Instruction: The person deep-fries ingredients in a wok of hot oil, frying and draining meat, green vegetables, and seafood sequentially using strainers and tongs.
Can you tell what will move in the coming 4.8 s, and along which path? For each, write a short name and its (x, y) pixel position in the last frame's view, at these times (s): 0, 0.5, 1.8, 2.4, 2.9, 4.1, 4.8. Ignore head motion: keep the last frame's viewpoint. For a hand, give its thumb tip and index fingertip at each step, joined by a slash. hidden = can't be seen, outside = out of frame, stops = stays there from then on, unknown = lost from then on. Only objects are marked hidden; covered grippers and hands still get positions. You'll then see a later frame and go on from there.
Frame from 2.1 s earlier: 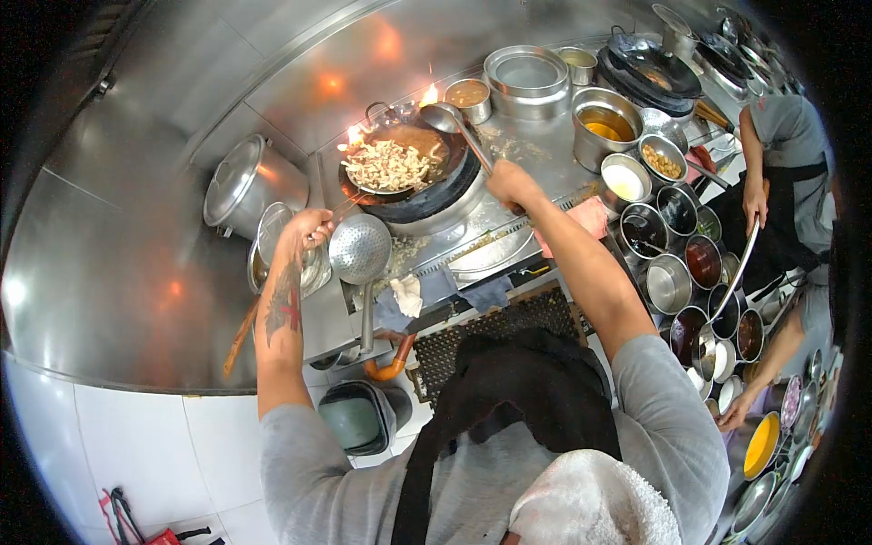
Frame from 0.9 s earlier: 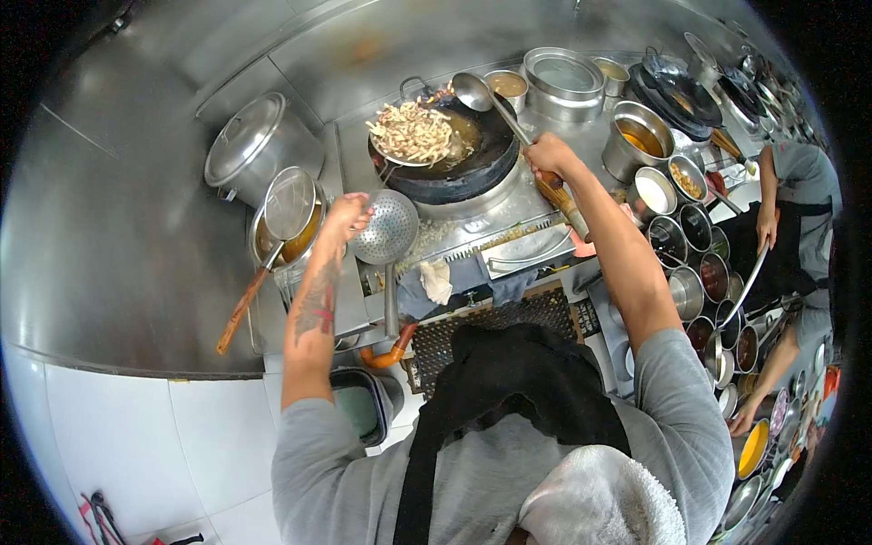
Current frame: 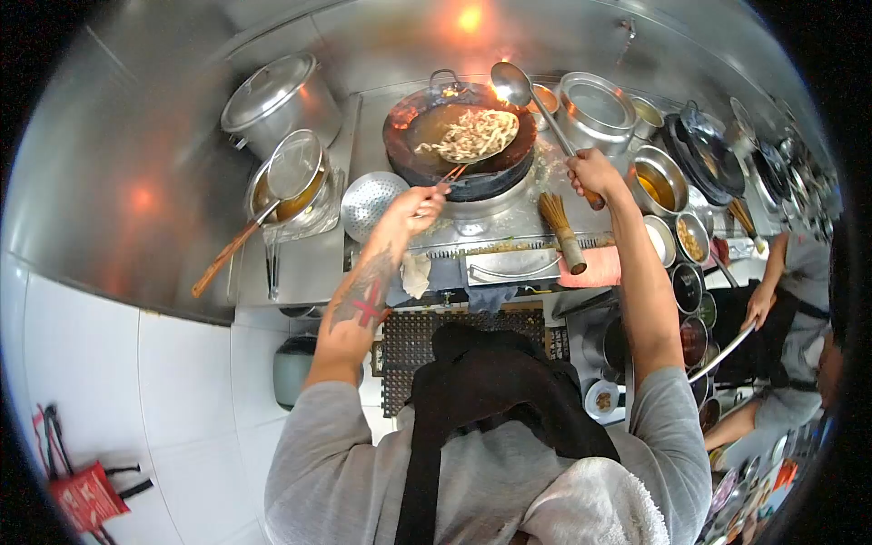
wire mesh strainer with metal handle: (478, 138) (449, 138) (476, 136) (492, 137) (454, 121) (267, 184) (247, 195)
long steel ladle: (533, 105) (499, 104) (580, 175) (537, 101) (583, 218) (597, 219) (597, 219)
metal tongs: (271, 264) (271, 264) (271, 264) (271, 264) (271, 264) (271, 264) (412, 257)
batch of fried meat strips: (476, 135) (449, 135) (475, 133) (491, 134) (452, 118) (266, 182) (246, 194)
left hand: (436, 190)/(448, 190) (436, 199)/(438, 198) (405, 194)/(406, 194) (440, 189)/(449, 192) (405, 200)/(410, 201) (288, 287)/(284, 292) (300, 322)/(314, 325)
right hand: (565, 160)/(568, 170) (549, 143)/(556, 153) (607, 264)/(609, 265) (582, 167)/(588, 180) (604, 290)/(616, 273) (468, 430)/(483, 419) (347, 311)/(360, 315)

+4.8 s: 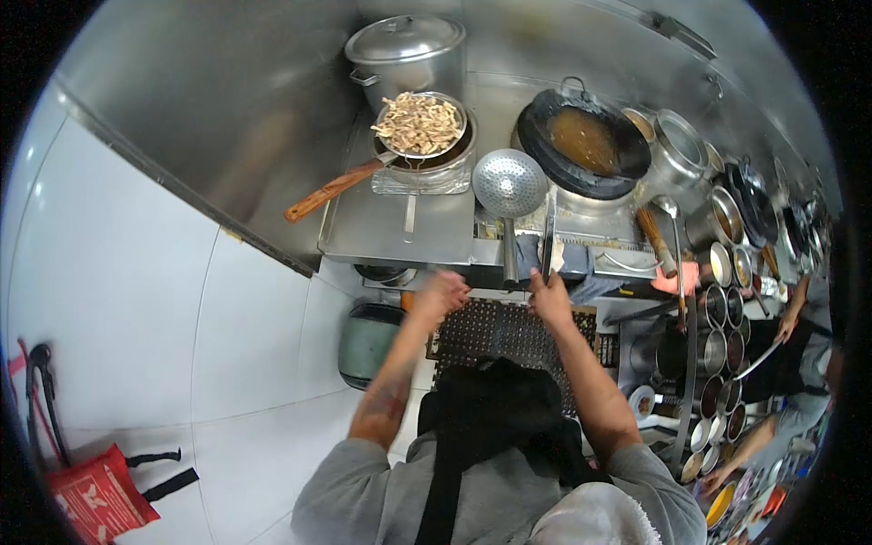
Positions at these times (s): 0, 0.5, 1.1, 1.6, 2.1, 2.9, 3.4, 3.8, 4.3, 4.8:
wire mesh strainer with metal handle: (420, 125) (422, 112) (409, 93) (396, 108) (416, 118) (426, 118) (566, 116) (768, 462) outside outside
metal tongs: (549, 236) (496, 140) (484, 140) (473, 139) (526, 149) (460, 219) hidden hidden hidden hidden
batch of fried meat strips: (418, 124) (420, 108) (409, 94) (395, 106) (414, 116) (425, 116) (594, 140) (770, 456) outside outside
left hand: (453, 276)/(462, 283) (405, 189)/(410, 191) (410, 177)/(417, 178) (401, 190)/(407, 191) (399, 200)/(407, 200) (399, 198)/(405, 198) (452, 204)/(459, 200) (718, 437)/(715, 440) outside (700, 542)/(705, 537)
right hand: (533, 269)/(534, 277) (511, 125)/(517, 121) (471, 132)/(474, 135) (487, 124)/(494, 122) (531, 170)/(543, 177) (453, 266)/(466, 239) (510, 420)/(524, 410) (544, 506)/(556, 504) outside outside

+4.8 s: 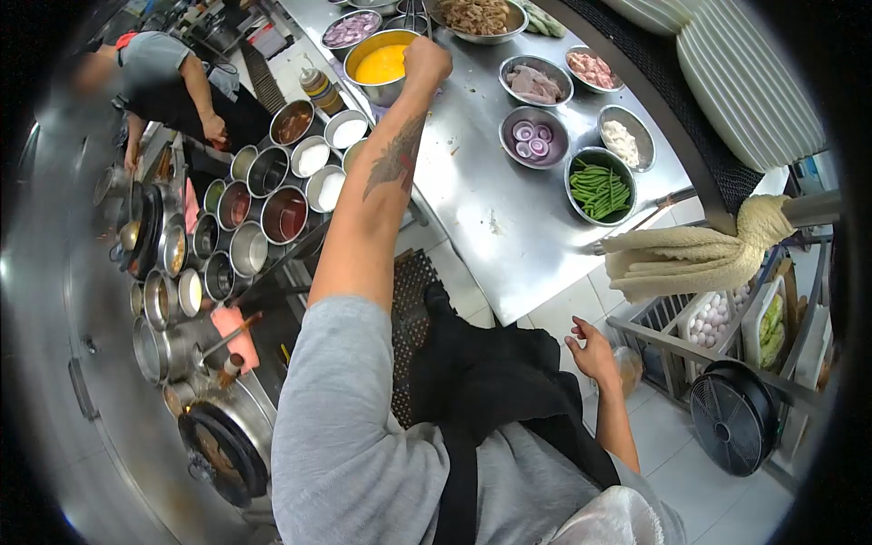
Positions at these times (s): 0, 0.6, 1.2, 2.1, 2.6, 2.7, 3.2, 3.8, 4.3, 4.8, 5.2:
wire mesh strainer with metal handle: (456, 11) outside (301, 176) (210, 450) (159, 414) (157, 391) (155, 395) (185, 395) (220, 457) stops
small steel bowl of onion rings: (533, 138) (533, 138) (539, 141) (337, 298) (297, 324) (296, 324) (276, 319) (212, 326) (343, 282) (482, 111) (482, 111)
red onion rings: (533, 140) (533, 140) (535, 143) (319, 326) (282, 348) (279, 345) (261, 337) (181, 440) (222, 469) hidden hidden
steel bowl of green beans: (599, 187) (599, 187) (599, 187) (599, 187) (599, 187) (599, 187) (599, 187) (599, 187) (599, 187) (599, 187) (580, 196)
bunch of green beans: (598, 189) (598, 189) (598, 189) (598, 189) (598, 189) (598, 189) (598, 189) (598, 189) (598, 189) (598, 189) (580, 200)
left hand: (440, 55)/(430, 52) (386, 60)/(393, 62) (305, 372)/(320, 352) (244, 508)/(245, 502) (193, 479)/(198, 476) (177, 454)/(181, 455) (192, 469)/(188, 465) (237, 485)/(236, 475) (255, 509)/(251, 495) (367, 385)/(402, 374) (399, 376)/(431, 367)
right hand: (569, 339)/(578, 319) (540, 261)/(545, 245) (547, 132)/(549, 130) (327, 305)/(323, 289) (282, 335)/(284, 315) (277, 331)/(280, 314) (258, 335)/(250, 319) (191, 359)/(183, 344) (347, 313)/(348, 300) (553, 217)/(546, 214) (583, 222)/(572, 219)

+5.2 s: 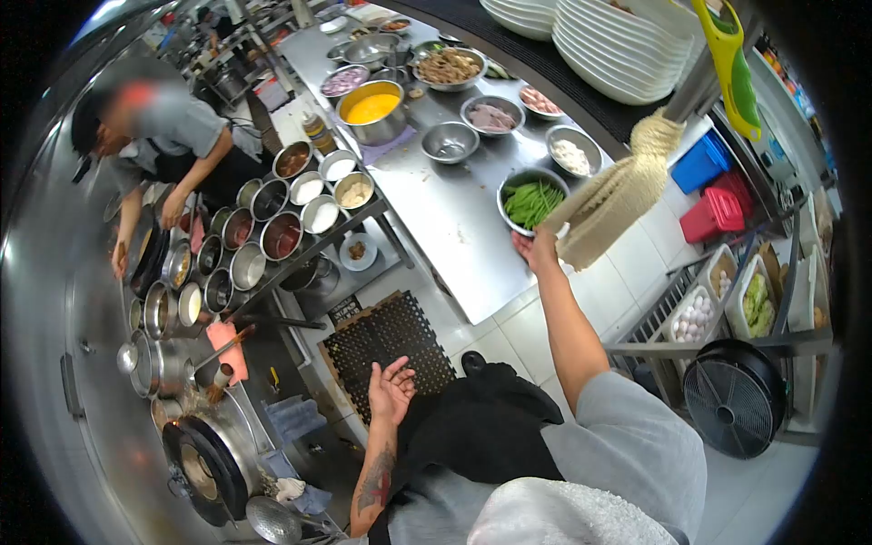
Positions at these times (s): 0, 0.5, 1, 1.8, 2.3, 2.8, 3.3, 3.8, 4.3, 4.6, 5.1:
wire mesh strainer with metal handle: (199, 471) (199, 471) (199, 471) (199, 471) (199, 471) (196, 471) (182, 467) (165, 470) (188, 470) (178, 504) (174, 476)
long steel ladle: (211, 357) (211, 357) (211, 357) (211, 357) (211, 357) (211, 357) (207, 359) (147, 427) (185, 437) (224, 339) (453, 160)
red onion rings: hidden hidden hidden hidden hidden (189, 484) (174, 473) (158, 478) (157, 463) (165, 341) (435, 144)
steel bowl of green beans: (533, 202) (470, 242) (474, 216) stops
bunch of green beans: (533, 204) (468, 244) (474, 217) stops
left hand: (373, 363)/(404, 359) (330, 395)/(352, 385) (346, 417)/(354, 420) (367, 428)/(375, 435) (305, 427)/(304, 430) (219, 512)/(220, 511) (211, 505)/(211, 502) (209, 509)/(208, 504) (234, 512)/(232, 508) (229, 520)/(228, 512) (218, 496)/(217, 490)
right hand: (536, 223)/(528, 223) (482, 266)/(473, 272) (409, 123)/(416, 120) (419, 91)/(426, 85) (386, 307)/(392, 289) (340, 398)/(336, 380) (236, 348)/(232, 340) (174, 433)/(167, 422) (182, 457)/(183, 463) (269, 413)/(261, 420) (466, 263)/(479, 253)

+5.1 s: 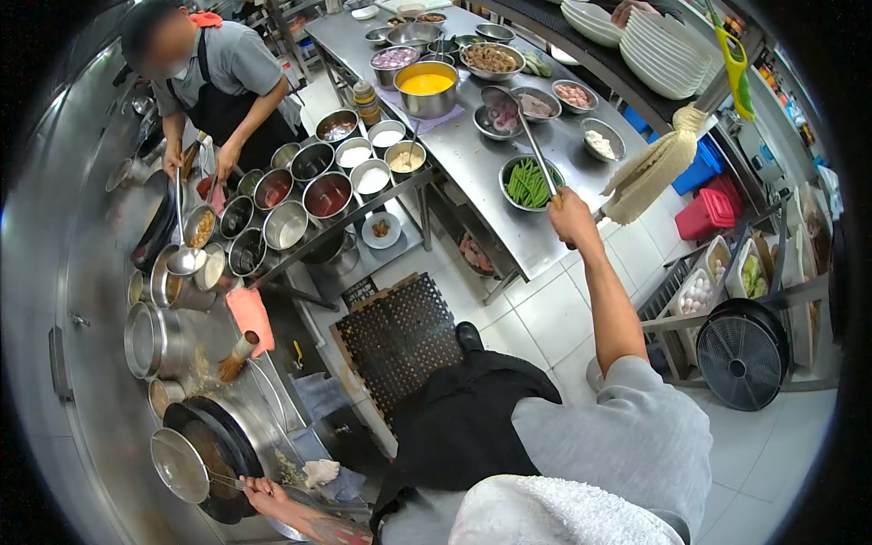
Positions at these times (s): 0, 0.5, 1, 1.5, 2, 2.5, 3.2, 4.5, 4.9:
wire mesh strainer with metal handle: (180, 466) (193, 516) (196, 517) (177, 493) (171, 449) (192, 471) (201, 466) (208, 459) (208, 459)
long steel ladle: (522, 129) (297, 277) (227, 340) (249, 320) stops
steel bowl of green beans: (530, 183) (530, 183) (530, 183) (530, 181) (263, 333) (207, 374) (445, 289) (428, 293) (487, 235)
bunch of green beans: (529, 185) (529, 185) (529, 185) (529, 182) (261, 334) (194, 471) hidden hidden hidden
left hand: (244, 484)/(242, 477) (264, 528)/(259, 521) (282, 544)/(290, 530) (249, 505)/(254, 494) (269, 519)/(267, 511) (264, 524)/(266, 519) (270, 512)/(251, 510) (198, 429)/(197, 431) (417, 359)/(404, 358)
right hand: (548, 208)/(554, 203) (403, 329)/(398, 326) (277, 339)/(276, 316) (546, 190)/(549, 197) (289, 310)/(293, 305) (193, 371)/(197, 364) (458, 275)/(452, 272) (429, 288)/(419, 280) (517, 231)/(513, 228)

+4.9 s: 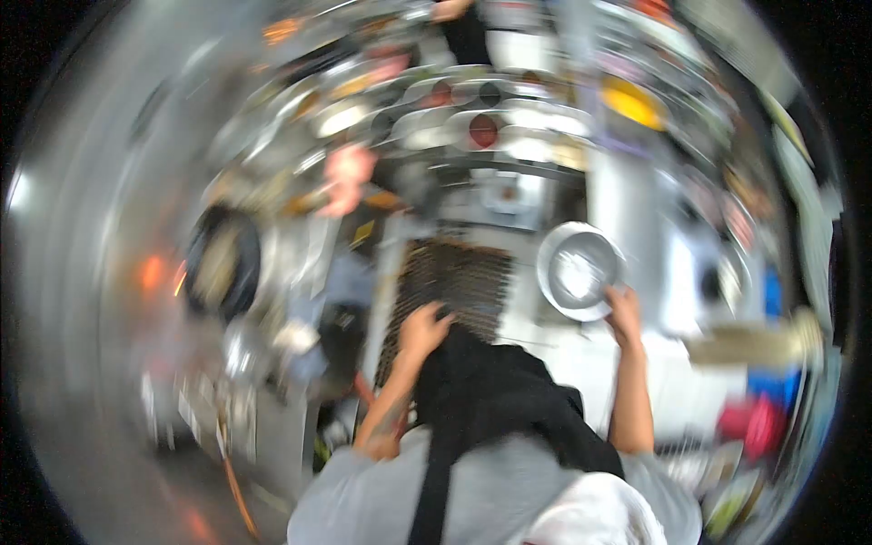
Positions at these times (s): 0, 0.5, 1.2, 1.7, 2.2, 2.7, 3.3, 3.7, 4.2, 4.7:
steel bowl of green beans: (580, 271) (692, 261) (692, 261) (692, 261) (695, 257) (695, 243) (693, 225) (693, 225) hidden hidden
steel bowl of white seafood: (726, 283) (726, 283) (726, 283) (726, 283) (726, 283) (726, 283) (685, 294) (653, 282) stops
steel bowl of pale pink fillets: (702, 200) (702, 200) (702, 200) (702, 200) (702, 200) (702, 200) (702, 200) (702, 200) (705, 195) (663, 209)
left hand: (442, 317)/(433, 307) (384, 374)/(377, 373) (349, 280)/(359, 283) (432, 260)/(423, 264) (676, 251)/(671, 252) (670, 245)/(665, 250) (662, 235)/(660, 240) (612, 252)/(612, 259) (501, 279)/(502, 284) (572, 298)/(572, 300)
right hand: (605, 290)/(604, 285) (591, 316)/(581, 315) (376, 286)/(371, 271) (487, 291)/(489, 282) (690, 361)/(688, 356) (724, 314)/(716, 312) (704, 317)/(703, 319) (637, 359)/(638, 348) (686, 187)/(689, 186) (699, 187)/(703, 193)

